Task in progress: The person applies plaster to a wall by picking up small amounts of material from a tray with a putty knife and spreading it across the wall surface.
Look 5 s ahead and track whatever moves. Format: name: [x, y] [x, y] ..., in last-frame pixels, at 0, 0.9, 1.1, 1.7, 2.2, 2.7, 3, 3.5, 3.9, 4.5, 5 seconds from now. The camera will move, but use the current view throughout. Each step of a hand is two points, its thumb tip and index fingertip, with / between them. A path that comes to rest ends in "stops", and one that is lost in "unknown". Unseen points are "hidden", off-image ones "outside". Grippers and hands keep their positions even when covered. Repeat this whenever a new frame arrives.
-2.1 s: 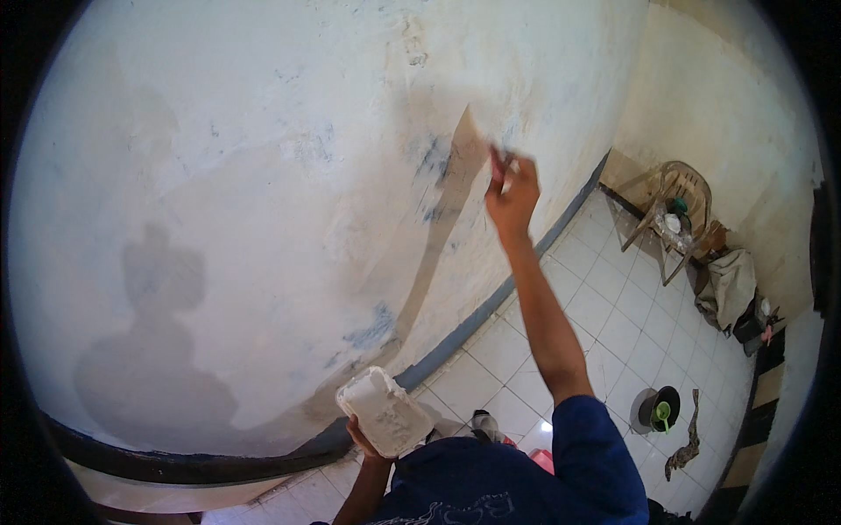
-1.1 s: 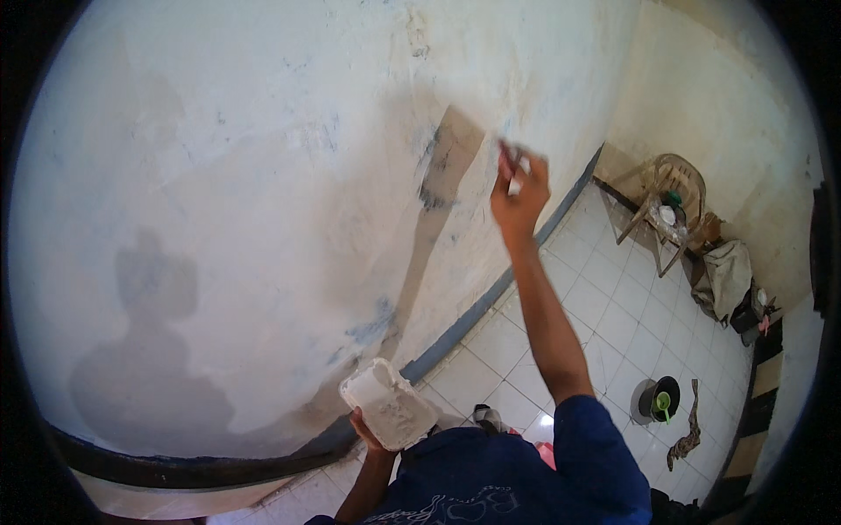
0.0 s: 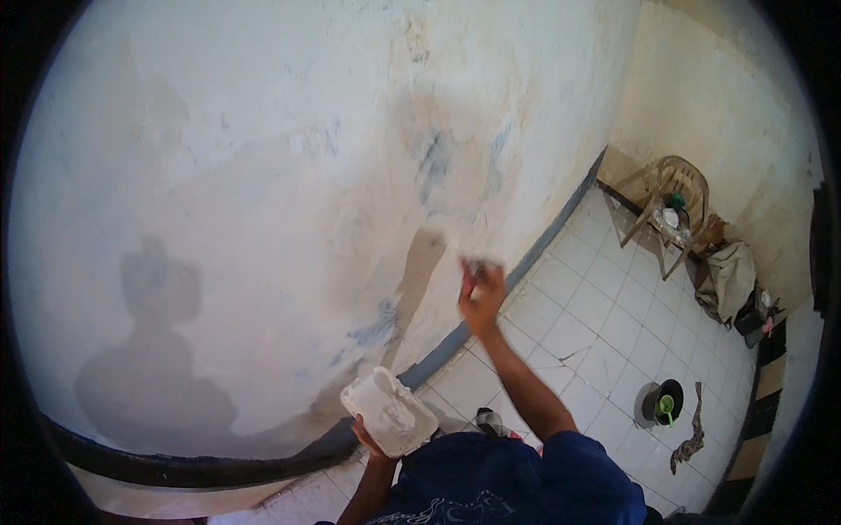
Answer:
white plastic plaster tray: [389, 412] [388, 412] [389, 414] [406, 416] [399, 412] [399, 412] [394, 411] [398, 409] stops
red putty knife: [468, 273] [468, 200] [430, 279] [422, 298] [430, 287] [454, 256] [466, 267] [489, 251] [434, 292] [415, 304] [456, 194]
left hand: [353, 418]/[376, 391] [353, 419]/[379, 390] [356, 422]/[379, 392] [372, 428]/[392, 394] [365, 421]/[387, 389] [367, 420]/[390, 386] [359, 421]/[381, 388] [362, 420]/[379, 387] [365, 416]/[383, 383] stops
right hand: [463, 274]/[462, 260] [461, 230]/[462, 212] [436, 287]/[434, 275] [435, 315]/[429, 304] [435, 300]/[430, 284] [460, 272]/[457, 256] [458, 282]/[459, 267] [483, 255]/[481, 242] [445, 308]/[436, 293] [423, 322]/[419, 307] [459, 222]/[454, 207]

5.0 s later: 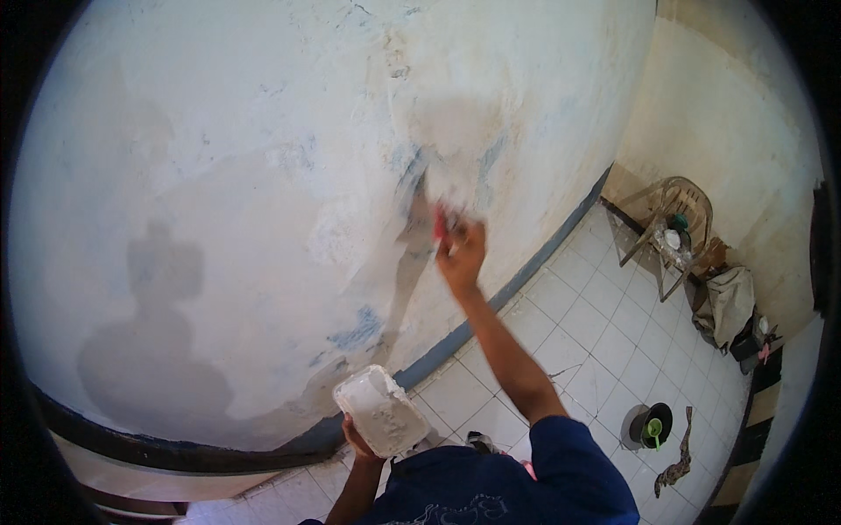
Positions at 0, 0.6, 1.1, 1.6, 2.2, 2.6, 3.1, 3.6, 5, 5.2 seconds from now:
white plastic plaster tray: [381, 411] [404, 398] [415, 393] [433, 393] [433, 390] [434, 391] [439, 389] [448, 391] [444, 384] [442, 384]
red putty knife: [445, 214] [432, 352] [451, 369] [442, 367] [446, 370] [445, 371] [422, 378] [448, 363] [463, 362] [471, 362]
left hand: [345, 416]/[372, 387] [370, 401]/[393, 379] [388, 402]/[406, 375] [414, 400]/[430, 375] [407, 394]/[429, 368] [405, 394]/[431, 369] [411, 392]/[438, 376] [417, 392]/[444, 372] [413, 385]/[439, 360] [414, 385]/[440, 360]
right hand: [447, 241]/[442, 227] [445, 355]/[448, 353] [462, 377]/[463, 373] [449, 374]/[448, 369] [453, 379]/[452, 371] [455, 377]/[457, 373] [431, 387]/[436, 384] [452, 373]/[463, 372] [472, 370]/[482, 371] [475, 372]/[487, 371]

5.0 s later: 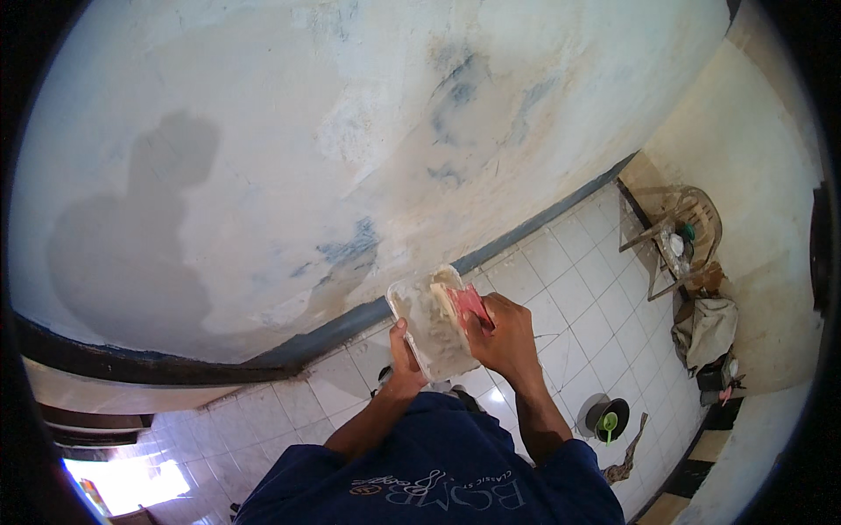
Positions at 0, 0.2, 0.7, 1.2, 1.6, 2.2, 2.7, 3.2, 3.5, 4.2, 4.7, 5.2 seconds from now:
white plastic plaster tray: [434, 324] [432, 324] [437, 330] [435, 318] [441, 313] [433, 324] [407, 311] [378, 315] [378, 315] [382, 320] [387, 321] [374, 324]
red putty knife: [464, 304] [473, 307] [449, 298] [477, 300] [491, 291] [514, 263] [479, 264] [524, 123] [451, 128] [493, 136] [486, 155] [456, 168]
left hand: [400, 319]/[433, 296] [401, 319]/[434, 297] [408, 323]/[437, 306] [399, 310]/[428, 289] [405, 316]/[428, 294] [398, 321]/[424, 300] [367, 306]/[398, 281] [336, 313]/[368, 288] [336, 313]/[367, 287] [338, 317]/[370, 293] [345, 317]/[376, 293] [334, 322]/[366, 294]
right hand: [472, 317]/[482, 320] [476, 320]/[488, 321] [451, 309]/[459, 310] [487, 293]/[484, 289] [496, 287]/[498, 281] [525, 258]/[525, 252] [485, 262]/[484, 260] [507, 131]/[513, 125] [456, 159]/[457, 147] [487, 147]/[492, 128] [477, 159]/[480, 144] [455, 182]/[456, 166]

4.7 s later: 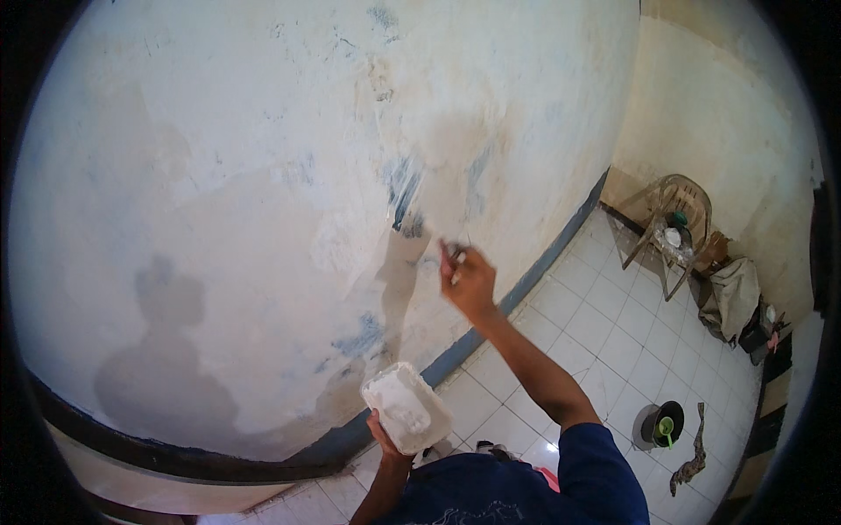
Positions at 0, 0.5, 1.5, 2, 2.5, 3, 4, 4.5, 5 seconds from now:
white plastic plaster tray: [406, 407] [395, 411] [386, 412] [385, 409] [388, 407] [390, 411] [394, 409] [389, 409] [397, 406]
red putty knife: [447, 255] [425, 273] [447, 279] [398, 302] [401, 285] [433, 237] [486, 207] [486, 235] [509, 212]
left hand: [368, 411]/[392, 386] [359, 416]/[383, 389] [350, 417]/[374, 391] [348, 415]/[374, 388] [350, 411]/[373, 384] [354, 415]/[380, 386] [357, 413]/[383, 383] [354, 416]/[380, 385] [362, 414]/[389, 382]
right hand: [441, 260]/[439, 247] [428, 284]/[424, 272] [443, 281]/[441, 273] [423, 309]/[414, 293] [413, 292]/[408, 281] [442, 252]/[444, 246] [478, 233]/[484, 220] [473, 255]/[476, 241] [501, 232]/[501, 219]

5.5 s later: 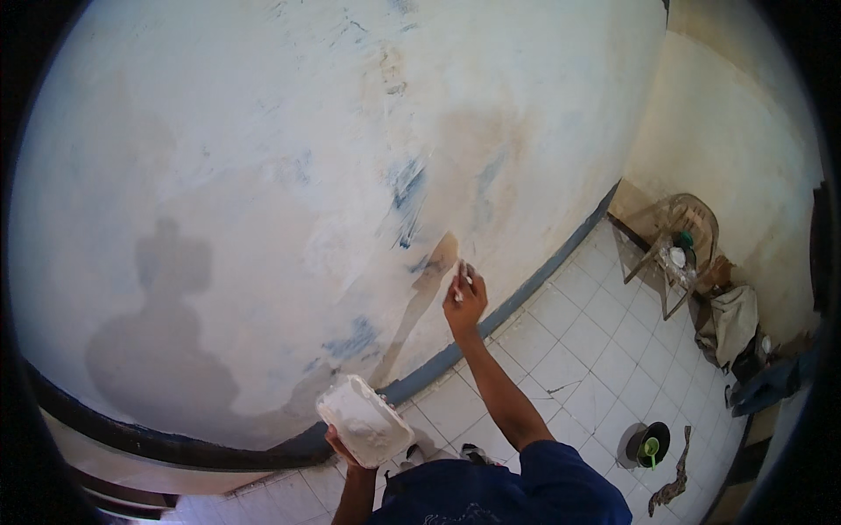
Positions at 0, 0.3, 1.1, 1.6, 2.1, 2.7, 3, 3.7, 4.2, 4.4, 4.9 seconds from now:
red putty knife: [461, 269] [416, 334] [482, 238] [498, 212] [457, 277] [501, 212] [402, 318] [467, 286] [425, 317] [467, 244] [446, 260]
right hand: [444, 292]/[445, 280] [429, 333]/[427, 324] [465, 257]/[469, 243] [490, 234]/[492, 222] [459, 286]/[455, 267] [492, 234]/[497, 216] [419, 328]/[415, 317] [459, 292]/[461, 273] [433, 320]/[429, 305] [456, 267]/[458, 252] [431, 285]/[437, 264]

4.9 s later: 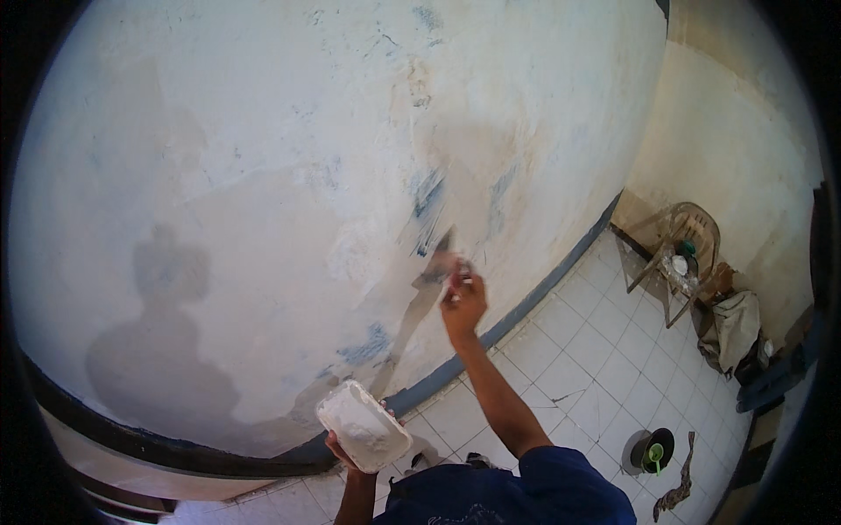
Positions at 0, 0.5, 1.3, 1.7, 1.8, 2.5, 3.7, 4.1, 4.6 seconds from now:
red putty knife: [459, 269] [492, 256] [403, 325] [415, 291] [404, 327] [434, 312] [486, 271] [410, 335] [390, 336]
right hand: [443, 294]/[449, 274] [480, 275]/[487, 259] [414, 335]/[412, 314] [417, 317]/[419, 299] [409, 342]/[409, 327] [436, 317]/[433, 298] [476, 286]/[481, 267] [415, 344]/[409, 328] [404, 354]/[398, 343]

